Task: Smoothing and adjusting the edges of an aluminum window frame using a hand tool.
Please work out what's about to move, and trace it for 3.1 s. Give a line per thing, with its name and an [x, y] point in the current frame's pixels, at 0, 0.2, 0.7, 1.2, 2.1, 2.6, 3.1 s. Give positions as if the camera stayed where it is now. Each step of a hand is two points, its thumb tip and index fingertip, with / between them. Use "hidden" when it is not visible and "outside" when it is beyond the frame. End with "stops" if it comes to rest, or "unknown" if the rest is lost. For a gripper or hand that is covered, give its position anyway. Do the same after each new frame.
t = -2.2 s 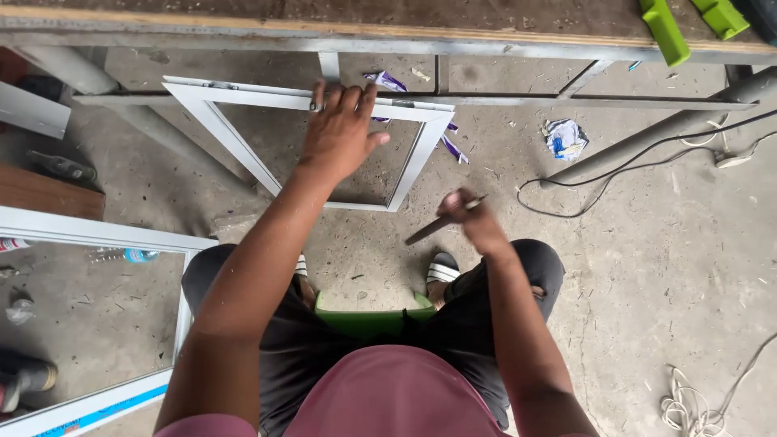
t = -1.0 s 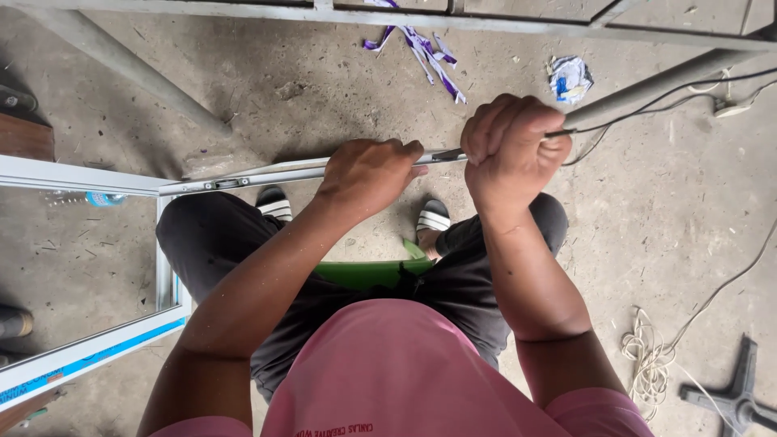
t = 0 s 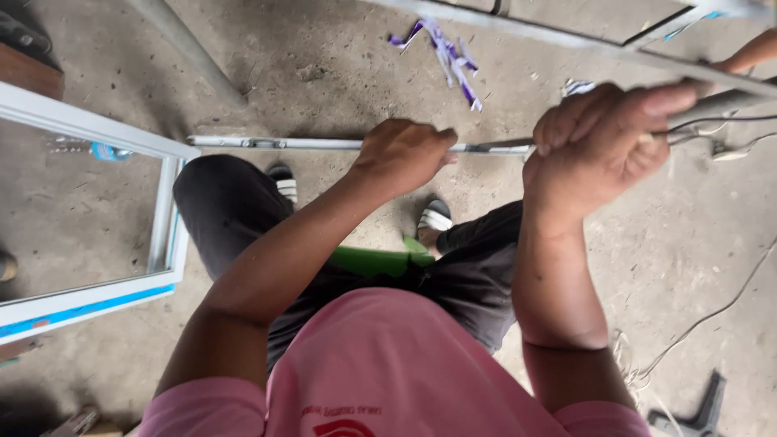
dark metal hand file: [565, 138] [551, 137] [537, 134] [537, 123] [537, 136] [526, 140] [534, 135]
right hand: [660, 113]/[591, 125] [619, 101]/[552, 143] [605, 109]/[536, 138] [610, 89]/[541, 136] [614, 113]/[542, 153] [580, 98]/[518, 150] [608, 105]/[545, 144]

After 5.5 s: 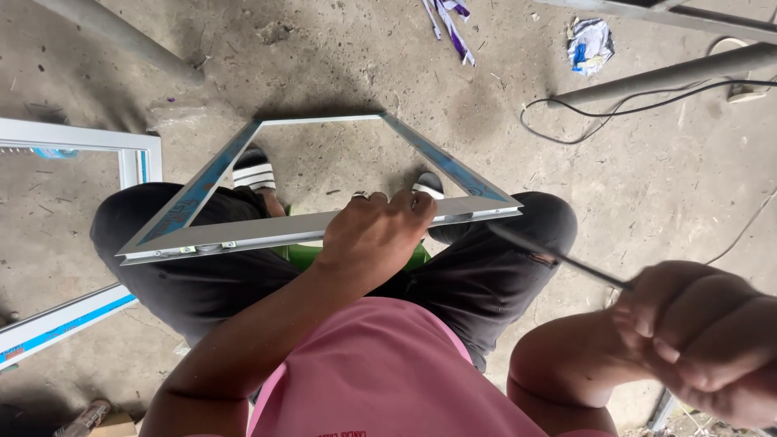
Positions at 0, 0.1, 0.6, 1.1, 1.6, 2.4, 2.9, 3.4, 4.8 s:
small white aluminum window frame: [318, 226] [317, 224] [320, 224] [320, 225] [325, 210] [318, 215] [321, 217] [318, 223] [322, 205]
dark metal hand file: [625, 286] [608, 281] [548, 245] [479, 251] [582, 287] [522, 250] [598, 283] [532, 241] [518, 222]
left hand: [410, 206]/[410, 202] [407, 203]/[415, 200] [404, 191]/[412, 198] [428, 191]/[412, 184] [416, 183]/[412, 182] [414, 184]/[419, 177] [420, 185]/[418, 184] [406, 192]/[417, 184] [412, 195]/[412, 192]
right hand: [774, 383]/[716, 377] [773, 400]/[694, 365] [729, 343]/[621, 322] [533, 326]/[522, 320] [591, 313]/[613, 362] [508, 264]/[573, 273] [594, 349]/[589, 310] [640, 314]/[604, 325] [599, 292]/[569, 300]

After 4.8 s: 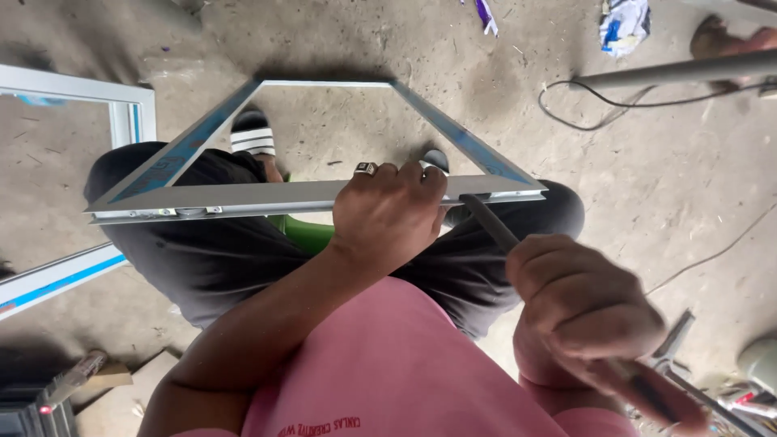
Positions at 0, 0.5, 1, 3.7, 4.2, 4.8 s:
small white aluminum window frame: [318, 197] [304, 113] outside stops
dark metal hand file: [534, 269] [545, 266] [442, 159] [548, 205] [546, 217] [550, 206]
left hand: [416, 204]/[417, 202] [435, 140]/[445, 114] outside unknown
right hand: [619, 372]/[579, 361] [619, 296]/[568, 291] [449, 142]/[419, 157] [521, 196]/[520, 195] [529, 212]/[523, 210] [525, 205]/[521, 202]

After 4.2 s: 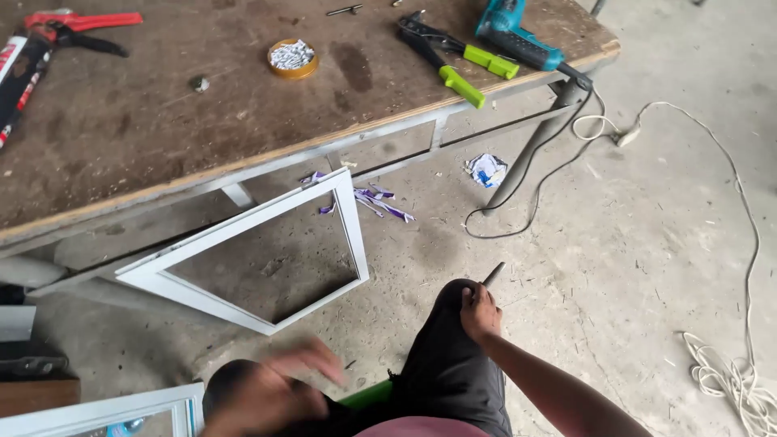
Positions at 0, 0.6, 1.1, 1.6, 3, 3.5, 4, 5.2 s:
left hand: [339, 366]/[347, 366] [275, 348]/[279, 346] [273, 331]/[281, 336] unknown
right hand: [466, 288]/[469, 292] [459, 286]/[463, 288] [464, 289]/[468, 290] [461, 287]/[467, 289] [459, 291]/[467, 289] [457, 291]/[467, 290] [461, 294]/[472, 289] [480, 286]/[482, 284]

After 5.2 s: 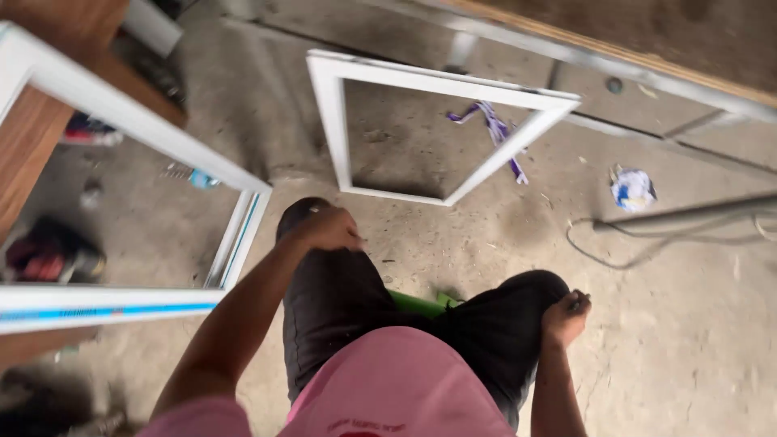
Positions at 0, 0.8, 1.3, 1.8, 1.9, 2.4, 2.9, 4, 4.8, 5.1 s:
small white aluminum window frame: [443, 83] [414, 160] [405, 189] [404, 182] [404, 179] [399, 178] [398, 180] [402, 182] [407, 173] [405, 182]
dark metal hand file: [579, 302] [745, 214] [618, 210] [604, 179] [599, 175] [577, 166] [567, 166] [596, 181] [631, 180] [605, 192]
left hand: [362, 232]/[357, 235] [503, 193]/[484, 183] [495, 225]/[475, 217] [501, 220]/[473, 211] [499, 218]/[473, 211] [496, 215]/[474, 204] [496, 213]/[474, 204] [499, 217]/[475, 205] [494, 212]/[464, 208] [498, 213]/[471, 206]
right hand: [578, 290]/[579, 289] outside/[769, 201] [685, 219]/[627, 201] [659, 166]/[613, 171] [656, 169]/[614, 173] [638, 156]/[590, 163] [622, 150]/[581, 155] [667, 173]/[612, 178] [685, 181]/[617, 184] [689, 192]/[618, 193]

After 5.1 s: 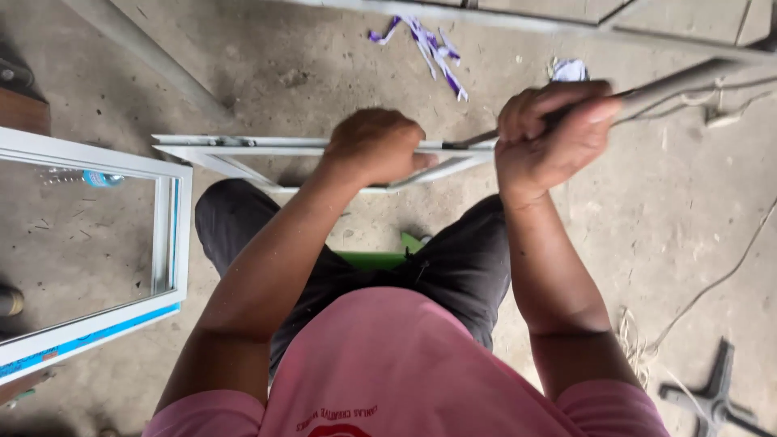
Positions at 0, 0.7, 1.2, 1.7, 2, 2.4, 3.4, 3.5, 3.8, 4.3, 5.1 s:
small white aluminum window frame: [318, 146] [317, 142] [318, 137] [320, 146] [320, 143] [316, 141] [315, 126] [312, 134] [315, 140] [315, 139] [314, 129]
dark metal hand file: [540, 120] [535, 107] [556, 95] [566, 120] [547, 119] [538, 112] [544, 65] [507, 80] [502, 89] [499, 87] [494, 76]
right hand: [633, 106]/[554, 117] [626, 87]/[547, 108] [664, 96]/[578, 106] [671, 119]/[582, 121] [626, 115]/[553, 121] [613, 97]/[545, 106] [595, 43]/[571, 52] [562, 42]/[562, 41] [574, 41]/[533, 72] [565, 49]/[517, 66] [566, 33]/[509, 49]

